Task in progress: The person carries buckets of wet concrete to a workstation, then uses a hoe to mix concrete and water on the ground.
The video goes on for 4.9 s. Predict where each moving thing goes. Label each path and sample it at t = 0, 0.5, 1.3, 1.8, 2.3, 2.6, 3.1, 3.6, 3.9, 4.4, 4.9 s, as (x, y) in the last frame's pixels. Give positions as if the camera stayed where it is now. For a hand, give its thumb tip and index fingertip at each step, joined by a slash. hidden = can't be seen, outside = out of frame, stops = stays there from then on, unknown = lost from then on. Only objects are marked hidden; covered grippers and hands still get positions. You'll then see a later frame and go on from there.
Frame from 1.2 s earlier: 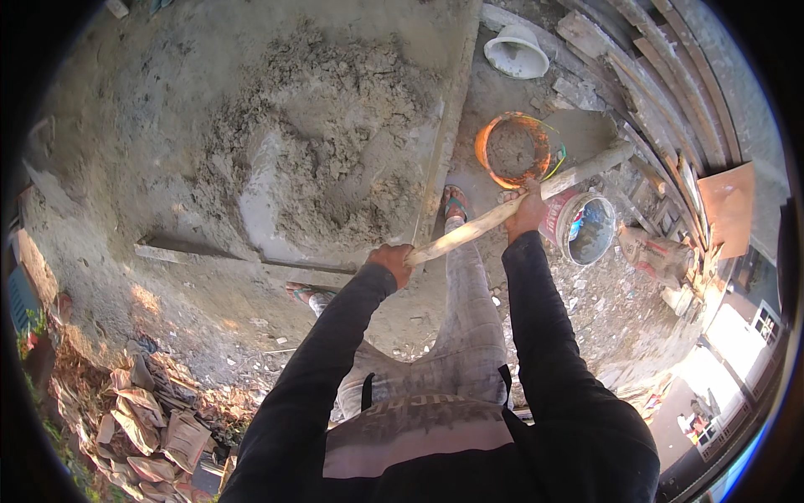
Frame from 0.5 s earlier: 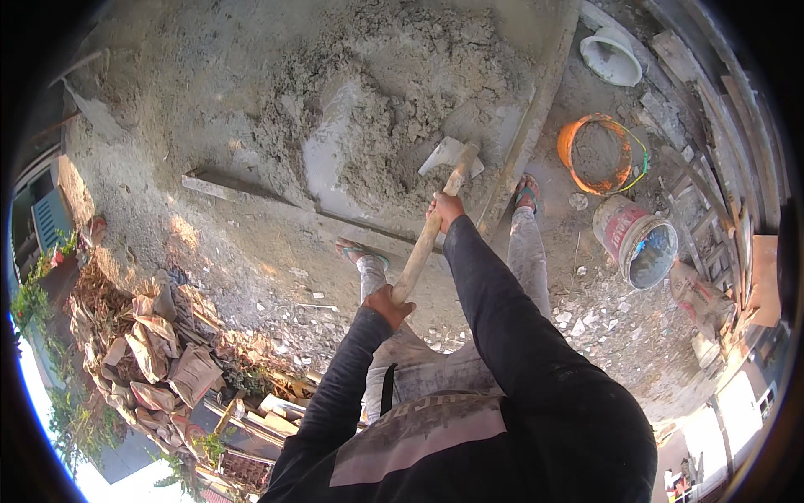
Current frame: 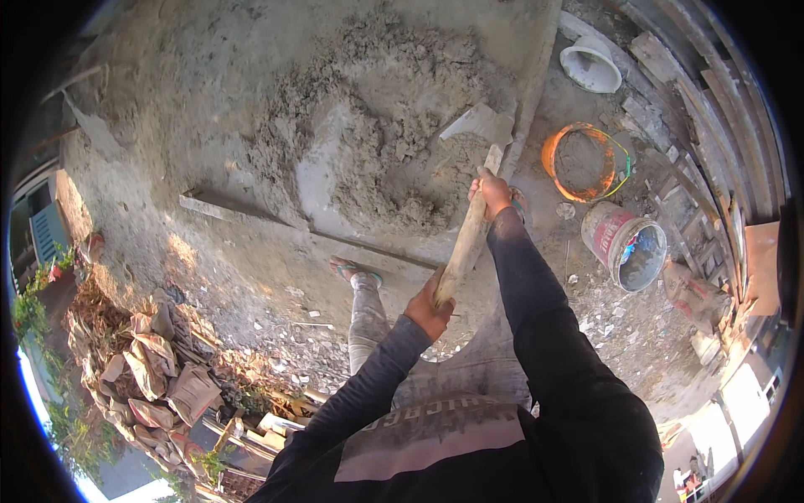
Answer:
wooden-handled hoe: (481, 201) (465, 210) (587, 209) (517, 187) (448, 196) (414, 185) stops
flip-flop with green straps: (516, 201) (516, 201) (516, 201) (516, 201) (516, 201) (516, 201) (516, 201) (516, 201) (497, 224) (464, 143) (571, 225)
left hand: (450, 294)/(439, 269) (463, 268)/(455, 244) (465, 318)/(462, 295) (445, 321)/(434, 297) (411, 224)/(407, 207) (518, 259)/(511, 248) (532, 312)/(523, 306) (472, 340)/(467, 330) (498, 343)/(480, 327) (486, 291)/(470, 281) (558, 416)/(557, 393)
right hand: (476, 169)/(473, 178) (461, 178)/(460, 181) (567, 208)/(564, 211) (520, 254)/(534, 240) (488, 414)/(486, 415) (577, 328)/(573, 327) (570, 345)/(573, 340) (619, 354)/(617, 352) (604, 402)/(607, 393) (593, 422)/(596, 419) (593, 427)/(597, 412)

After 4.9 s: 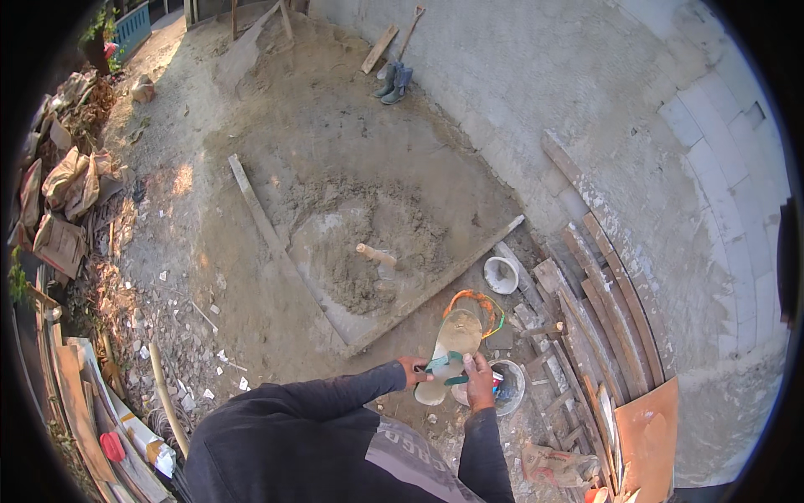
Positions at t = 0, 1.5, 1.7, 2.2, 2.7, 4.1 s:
flip-flop with green straps: (448, 356) (429, 362) (431, 366) (442, 360) (445, 385) (478, 355)
left hand: (431, 378)/(430, 367) (449, 359)/(449, 354) (451, 366)/(449, 354) (463, 346)/(462, 336) (478, 365)/(471, 353) (440, 332)/(437, 330)
right hand: (468, 358)/(468, 353) (461, 372)/(466, 367) (458, 371)/(468, 363) (465, 365)/(479, 362) (475, 376)/(479, 376) (478, 409)/(475, 411)

